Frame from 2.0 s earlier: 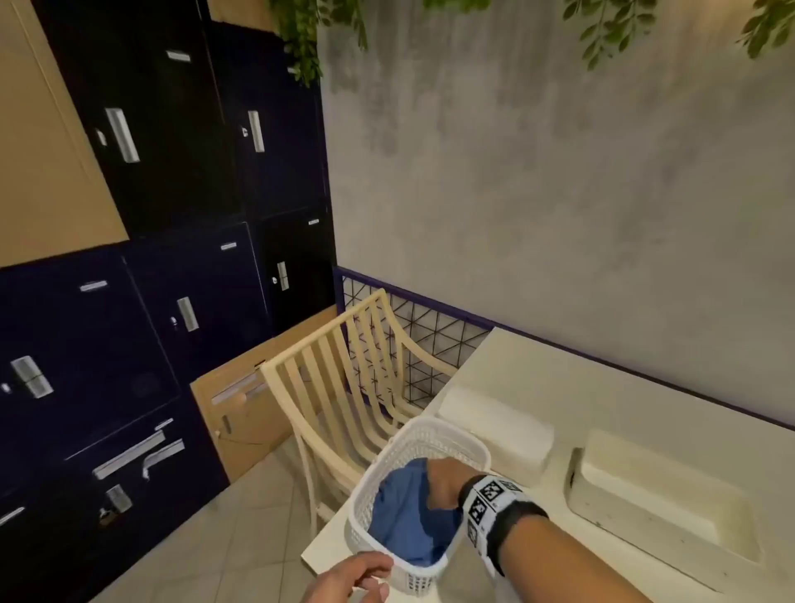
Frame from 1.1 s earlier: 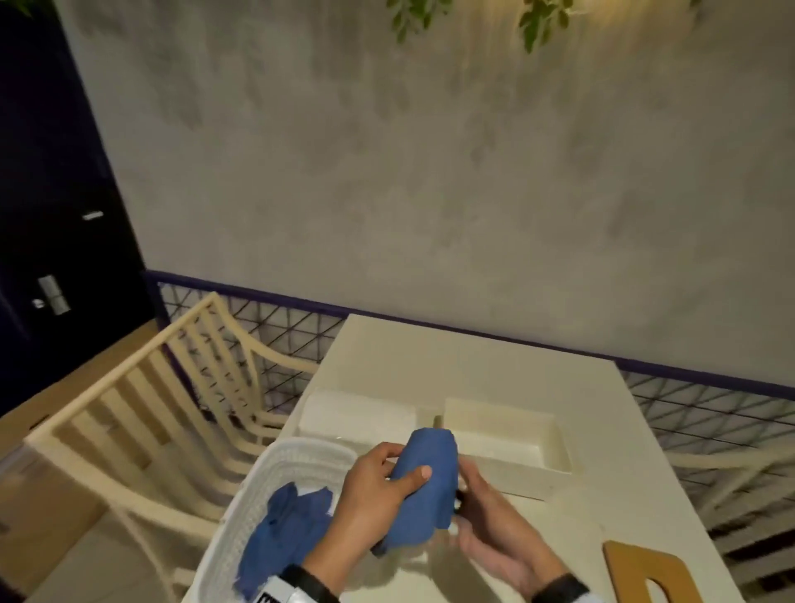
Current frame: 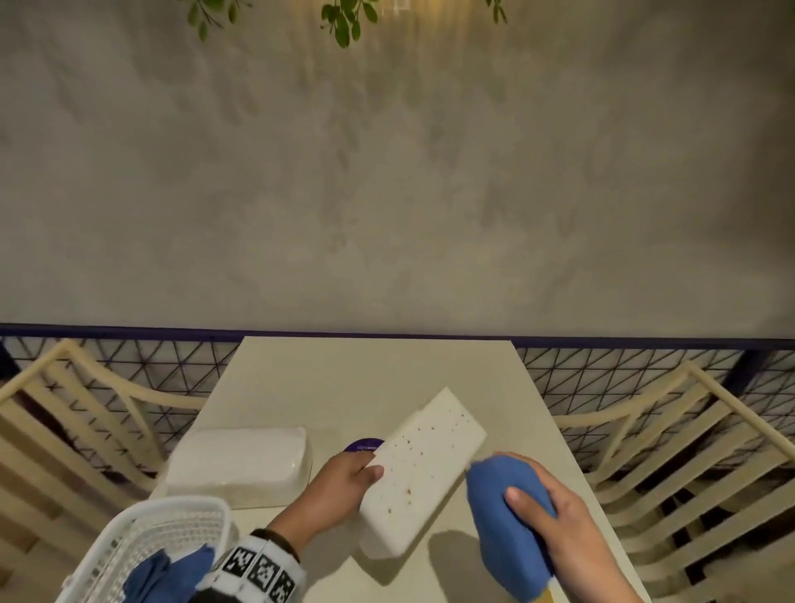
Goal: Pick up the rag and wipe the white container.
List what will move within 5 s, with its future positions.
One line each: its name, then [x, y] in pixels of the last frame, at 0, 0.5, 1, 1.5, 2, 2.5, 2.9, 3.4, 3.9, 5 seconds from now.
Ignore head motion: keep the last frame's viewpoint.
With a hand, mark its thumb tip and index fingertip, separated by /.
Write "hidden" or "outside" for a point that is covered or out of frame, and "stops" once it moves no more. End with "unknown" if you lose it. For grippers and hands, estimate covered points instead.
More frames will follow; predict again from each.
blue rag: [508, 522] [355, 521] [354, 495] [330, 499] [313, 503] [305, 520] [296, 566] [322, 537] [325, 526] [369, 445]
white rectangular container: [416, 472] [382, 460] [363, 490] [352, 492] [336, 501] [323, 495] [345, 474] [356, 487] [355, 497] [354, 507]
left hand: [381, 465]/[381, 491] [315, 457]/[321, 503] [296, 471]/[311, 512] [280, 471]/[292, 512] [260, 471]/[264, 517] [250, 480]/[269, 520] [266, 470]/[279, 511] [250, 453]/[320, 480] [246, 478]/[326, 490] [306, 528]/[326, 489]
right hand: [505, 502]/[489, 461] [351, 542]/[307, 511] [329, 529]/[293, 479] [303, 521]/[289, 473] [305, 519]/[288, 470] [297, 538]/[277, 495] [271, 587]/[252, 530] [286, 552]/[265, 499] [299, 546]/[274, 508] [350, 459]/[333, 419]

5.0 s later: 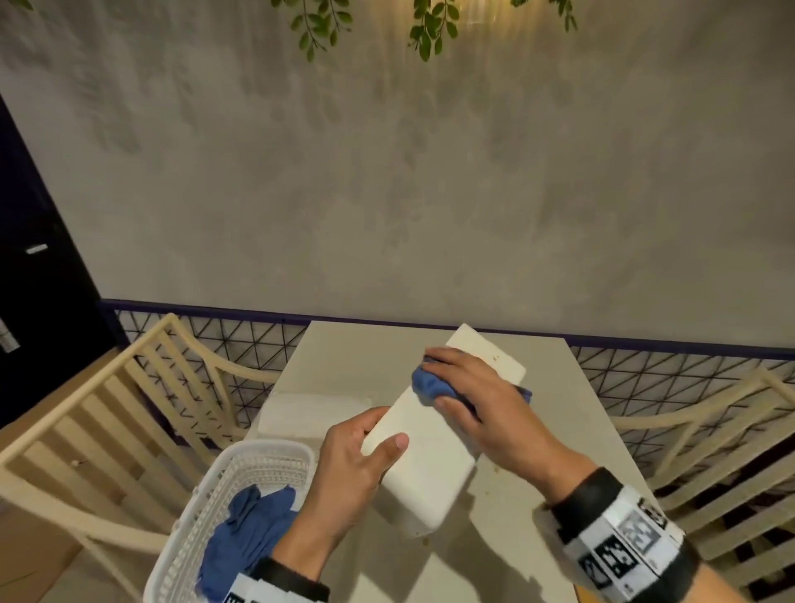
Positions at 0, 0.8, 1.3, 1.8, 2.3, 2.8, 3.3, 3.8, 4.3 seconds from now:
blue rag: [450, 387] [455, 378] [441, 435] [414, 417] [398, 406] [437, 368] [451, 383] [429, 375] [466, 367]
white rectangular container: [440, 430] [443, 436] [424, 396] [433, 404] [423, 416] [421, 414] [411, 423] stops
left hand: [407, 436]/[418, 414] [401, 440]/[415, 419] [375, 412]/[391, 394] [383, 416]/[397, 391] [373, 414]/[394, 396] [375, 409]/[388, 393] [365, 416]/[386, 412] [362, 413]/[384, 403] [369, 418]/[387, 403]
right hand: [435, 395]/[419, 366] [437, 386]/[422, 362] [449, 432]/[422, 415] [401, 424]/[381, 405] [382, 410]/[369, 386] [419, 373]/[406, 348] [451, 393]/[431, 367] [409, 380]/[399, 359] [453, 370]/[439, 350]

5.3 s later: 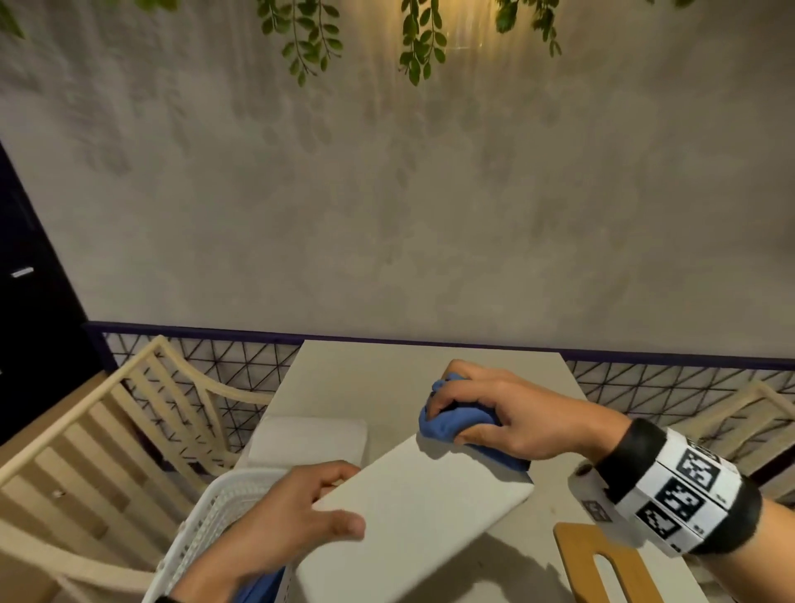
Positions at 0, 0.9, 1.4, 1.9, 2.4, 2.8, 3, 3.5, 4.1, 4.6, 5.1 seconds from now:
blue rag: [462, 425] [462, 418] [429, 446] [448, 463] [488, 413] [494, 445] [446, 461] [462, 450] [459, 422] [429, 482] [441, 472]
white rectangular container: [410, 518] [408, 489] [409, 498] [410, 509] [427, 510] [448, 526] [456, 502] [437, 478] [430, 488] [414, 439] [418, 446]
left hand: [380, 541]/[375, 502] [397, 470]/[406, 458] [399, 475]/[403, 452] [391, 490]/[394, 472] [384, 511]/[392, 496] [414, 536]/[416, 492] [457, 509]/[468, 480] [432, 493]/[430, 469] [419, 484]/[413, 466] [384, 448]/[387, 442] [391, 436]/[387, 438]
right hand: [448, 428]/[425, 415] [459, 422]/[442, 397] [416, 454]/[395, 436] [439, 468]/[414, 452] [480, 395]/[457, 366] [471, 439]/[445, 418] [440, 470]/[411, 447] [467, 455]/[437, 425] [457, 423]/[430, 398] [441, 481]/[412, 459] [452, 468]/[424, 452]

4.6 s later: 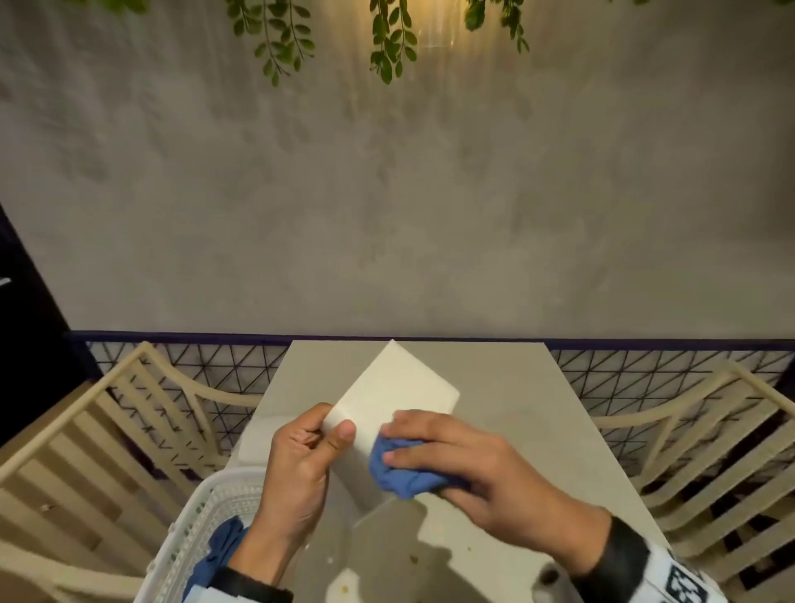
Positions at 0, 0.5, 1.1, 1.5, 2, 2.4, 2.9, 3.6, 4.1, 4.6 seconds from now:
blue rag: [406, 466] [417, 456] [407, 414] [412, 416] [410, 423] [416, 472] [456, 382] [406, 443] [431, 397] [423, 444]
white rectangular container: [389, 425] [394, 433] [405, 422] [393, 440] [399, 437] [403, 435] [395, 458] [446, 451] [426, 446] [405, 424]
left hand: [358, 434]/[365, 430] [366, 423]/[366, 427] [376, 420]/[380, 423] [371, 432]/[375, 432] [365, 426]/[374, 428] [362, 421]/[372, 427] [348, 444]/[314, 457] [409, 459]/[420, 443] [383, 452]/[390, 451] [352, 440]/[361, 436]
right hand: [417, 464]/[389, 445] [427, 452]/[401, 438] [409, 422]/[386, 402] [416, 417]/[387, 393] [411, 436]/[379, 410] [415, 471]/[385, 458] [452, 369]/[432, 345] [406, 457]/[382, 422] [431, 410]/[408, 383] [433, 447]/[398, 427]

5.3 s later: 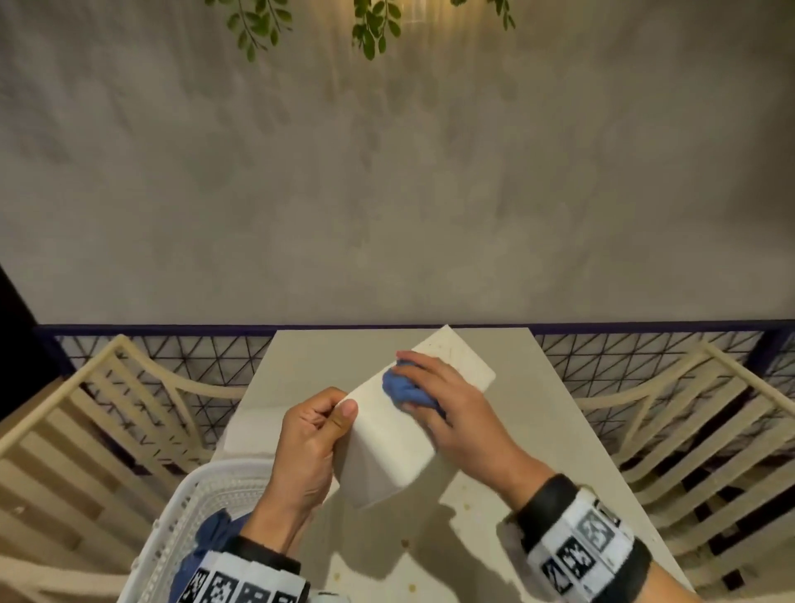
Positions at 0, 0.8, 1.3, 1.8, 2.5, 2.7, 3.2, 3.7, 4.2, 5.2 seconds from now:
blue rag: [411, 387] [404, 396] [411, 382] [413, 391] [422, 406] [428, 402] [411, 411] [462, 389] [448, 406] [453, 381]
white rectangular container: [407, 418] [404, 420] [411, 428] [414, 422] [422, 414] [423, 418] [417, 435] [407, 465] [426, 486] [409, 455]
left hand: [358, 410]/[363, 420] [348, 418]/[347, 435] [355, 425]/[358, 440] [370, 420]/[377, 435] [366, 417]/[368, 435] [372, 427]/[371, 444] [362, 434]/[358, 451] [354, 448]/[334, 474] [403, 489]/[381, 502] [382, 426]/[380, 445]
right hand: [409, 398]/[391, 367] [392, 397]/[375, 371] [398, 389]/[385, 362] [396, 387]/[385, 361] [403, 421]/[390, 386] [418, 407]/[400, 378] [406, 414]/[385, 386] [443, 376]/[427, 362] [434, 412]/[419, 393] [437, 381]/[428, 358]

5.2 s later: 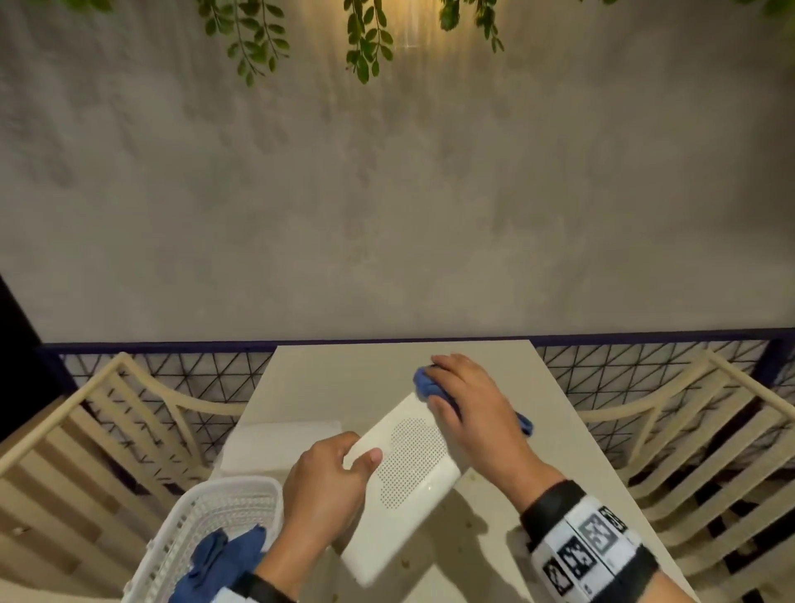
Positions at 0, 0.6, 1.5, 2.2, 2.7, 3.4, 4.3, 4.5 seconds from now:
blue rag: [447, 394] [442, 396] [381, 514] [416, 402] [417, 410] [482, 413] [419, 441] [426, 399]
white rectangular container: [404, 471] [396, 476] [400, 428] [397, 453] [392, 475] [399, 503] [400, 470] [397, 465]
left hand: [376, 441]/[374, 461] [365, 437]/[364, 457] [359, 415]/[357, 441] [361, 423]/[353, 446] [362, 433]/[361, 448] [346, 483]/[336, 501] [384, 424]/[384, 445] [385, 417]/[380, 439]
right hand: [431, 395]/[422, 371] [437, 401]/[425, 378] [349, 550]/[317, 556] [399, 416]/[389, 396] [415, 419]/[403, 398] [456, 391]/[441, 378] [421, 448]/[400, 424] [417, 406]/[404, 382]

